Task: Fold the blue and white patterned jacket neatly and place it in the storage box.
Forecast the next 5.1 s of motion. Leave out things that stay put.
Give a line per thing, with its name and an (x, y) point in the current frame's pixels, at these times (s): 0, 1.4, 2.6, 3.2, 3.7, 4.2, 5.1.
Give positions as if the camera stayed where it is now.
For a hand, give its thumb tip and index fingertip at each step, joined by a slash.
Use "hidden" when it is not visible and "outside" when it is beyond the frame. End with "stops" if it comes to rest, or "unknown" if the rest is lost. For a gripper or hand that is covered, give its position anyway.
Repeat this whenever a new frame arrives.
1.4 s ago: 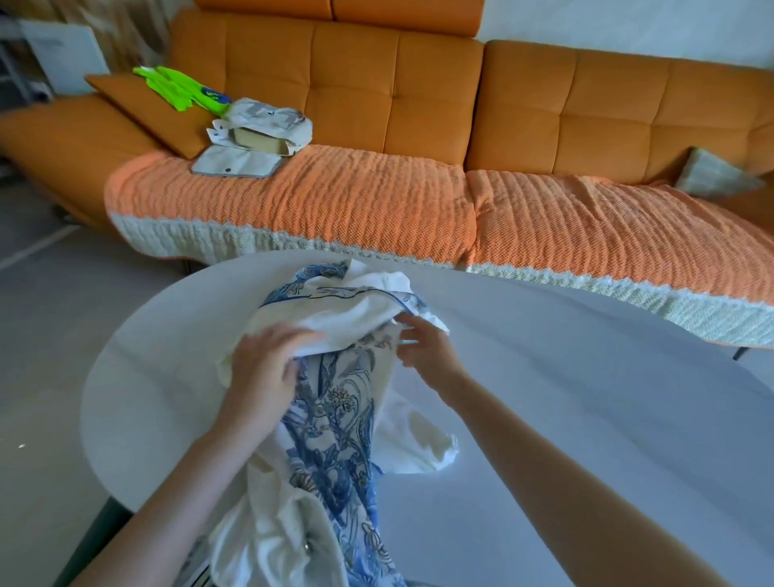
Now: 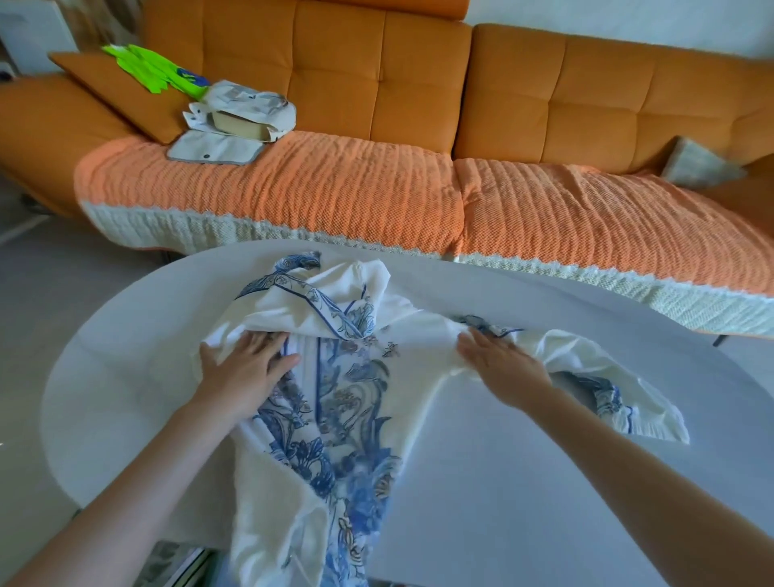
blue and white patterned jacket: (345, 405) (451, 409) (475, 408) (449, 419) (441, 410) (440, 406) (448, 398)
left hand: (280, 360)/(289, 330) (385, 430)/(332, 449) (374, 442)/(324, 474) (256, 429)/(244, 428) (371, 334)/(379, 304) (416, 288)/(410, 280) (286, 300)/(308, 283)
right hand: (479, 356)/(460, 333) (534, 405)/(542, 416) (570, 455)/(538, 436) (574, 467)/(632, 499) (452, 372)/(471, 322) (448, 397)/(460, 336) (447, 312)/(471, 335)

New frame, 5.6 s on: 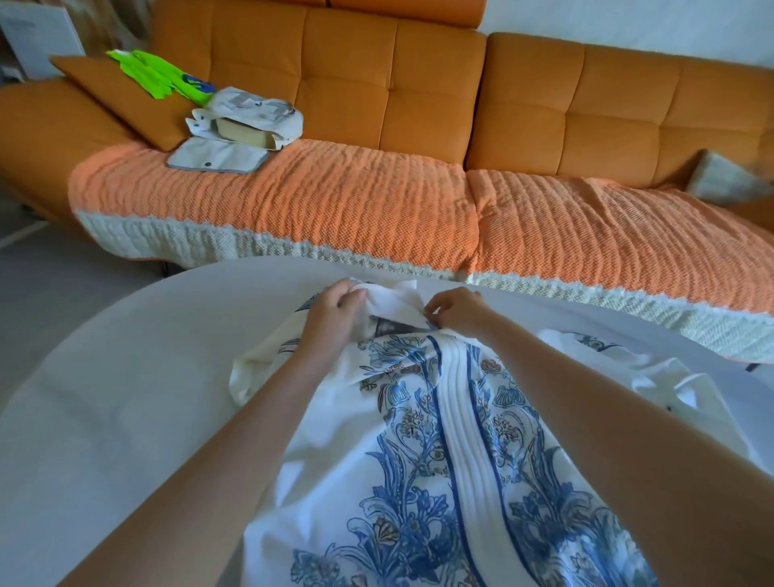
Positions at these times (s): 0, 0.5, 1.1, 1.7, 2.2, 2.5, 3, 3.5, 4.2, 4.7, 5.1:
blue and white patterned jacket: (466, 448) (459, 443) (467, 452) (461, 468) (474, 464) (480, 462) (472, 462) (462, 458) (442, 454) (443, 450) (441, 445)
left hand: (363, 287)/(366, 291) (245, 277)/(243, 274) (342, 395)/(358, 359) (321, 396)/(331, 371) (290, 346)/(268, 361) (193, 319)/(202, 312) (179, 354)/(120, 309) (262, 383)/(256, 357) (268, 349)/(240, 345) (339, 331)/(325, 304) (384, 353)/(370, 319)
right hand: (427, 318)/(422, 317) (350, 244)/(332, 202) (500, 288)/(498, 285) (459, 371)/(451, 347) (388, 400)/(396, 369) (381, 422)/(390, 373) (377, 384)/(378, 350) (377, 392)/(375, 352) (475, 345)/(478, 320) (488, 329)/(489, 324) (430, 334)/(420, 313)

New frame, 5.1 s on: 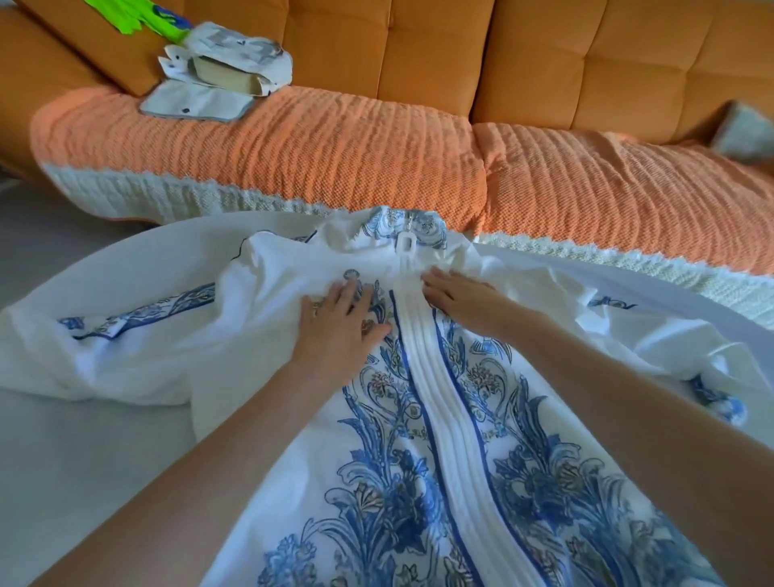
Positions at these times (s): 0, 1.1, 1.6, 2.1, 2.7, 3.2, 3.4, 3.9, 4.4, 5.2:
blue and white patterned jacket: (447, 418) (455, 430) (474, 469) (482, 508) outside (466, 527) (464, 516) (459, 529) (457, 521) (444, 494)
left hand: (386, 318)/(369, 281) (243, 395)/(232, 360) (241, 558)/(235, 493) outside outside outside outside outside outside (217, 565)/(201, 492)
right hand: (436, 297)/(425, 275) (537, 393)/(520, 349) (663, 523)/(625, 474) outside outside outside outside outside outside outside/(623, 564)

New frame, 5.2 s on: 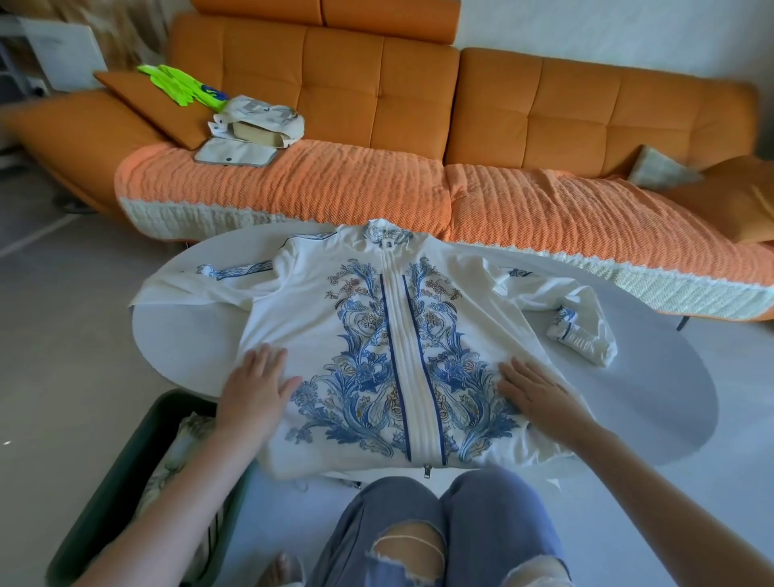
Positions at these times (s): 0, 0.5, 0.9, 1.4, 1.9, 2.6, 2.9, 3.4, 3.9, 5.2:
left hand: (293, 370)/(279, 348) (408, 311)/(401, 288) (410, 313)/(405, 290) (410, 311)/(405, 288) (411, 312)/(406, 289) (412, 313)/(405, 290) (412, 312)/(405, 288) (423, 294)/(423, 269) (597, 398)/(582, 372) (587, 418)/(572, 389)
right hand: (516, 439)/(501, 386) (482, 299)/(482, 288) (524, 273)/(515, 273) (506, 268)/(517, 269) (530, 286)/(534, 288) (494, 280)/(492, 271) (479, 250)/(478, 242) (536, 286)/(544, 269) (593, 343)/(615, 347) (637, 303)/(619, 290)

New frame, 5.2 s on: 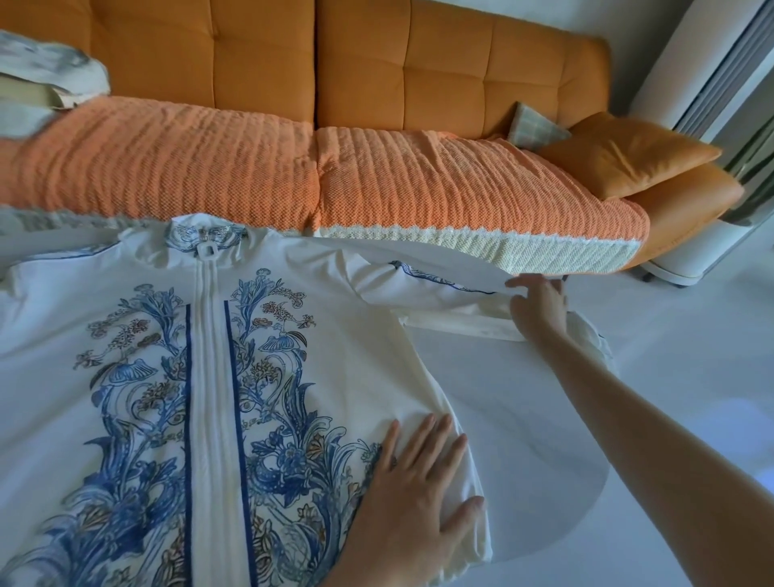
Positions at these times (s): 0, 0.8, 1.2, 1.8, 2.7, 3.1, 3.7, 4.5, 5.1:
blue and white patterned jacket: (215, 418) (228, 417) (230, 421) (230, 400) (243, 409) (248, 402) (264, 367) (244, 360) (240, 362)
left hand: (477, 493)/(458, 439) (475, 475)/(465, 449) (406, 378)/(426, 345) (378, 269)/(369, 246) (178, 294)/(163, 271) (174, 294)/(157, 262) (175, 293)/(162, 264) stops
right hand: (524, 300)/(505, 283) (412, 255)/(408, 243) (385, 259)/(381, 253) (474, 321)/(479, 296) (347, 286)/(352, 257) (279, 231)/(292, 242) (179, 212)/(217, 231) (209, 218)/(233, 250) (196, 181)/(212, 181)

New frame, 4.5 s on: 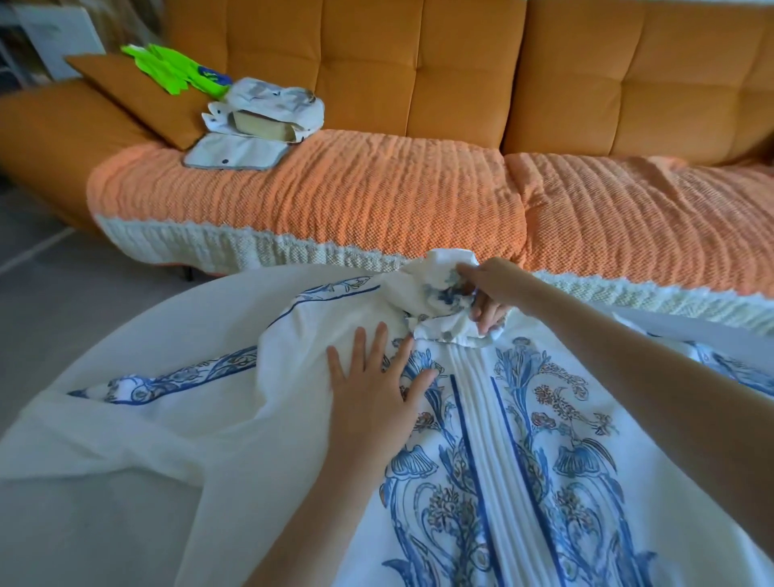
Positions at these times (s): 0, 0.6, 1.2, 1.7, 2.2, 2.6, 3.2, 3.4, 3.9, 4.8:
blue and white patterned jacket: (496, 466) (494, 469) (507, 491) (514, 524) (521, 546) (531, 576) (522, 571) (522, 568) (506, 529) outside
left hand: (432, 369)/(413, 326) (432, 368)/(414, 325) (397, 362)/(396, 320) (409, 321)/(384, 371) (374, 370)/(387, 383) (394, 419)/(389, 388) (350, 395)/(358, 394) (332, 340)/(328, 341) (346, 284)/(354, 270) (422, 517)/(429, 473)
right hand: (455, 270)/(475, 310) (452, 229)/(468, 230) (545, 301)/(546, 316) (534, 387)/(546, 380) (604, 433)/(577, 434) (593, 503)/(554, 473) (577, 431)/(609, 447) (585, 373)/(616, 409) (545, 295)/(552, 317) (541, 542)/(508, 438)

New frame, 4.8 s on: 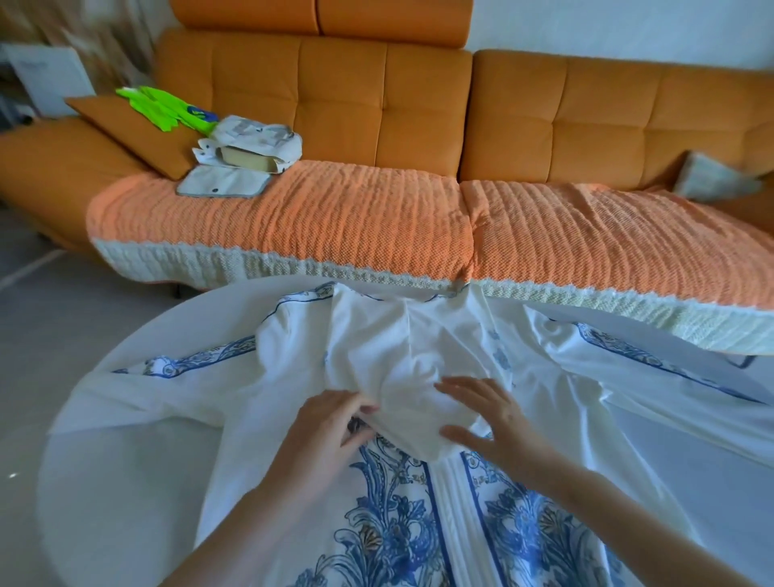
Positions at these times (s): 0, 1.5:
blue and white patterned jacket: (447, 466) (445, 484)
left hand: (376, 432)/(381, 405) (526, 465)/(511, 415)
right hand: (443, 427)/(432, 378) outside/(771, 453)

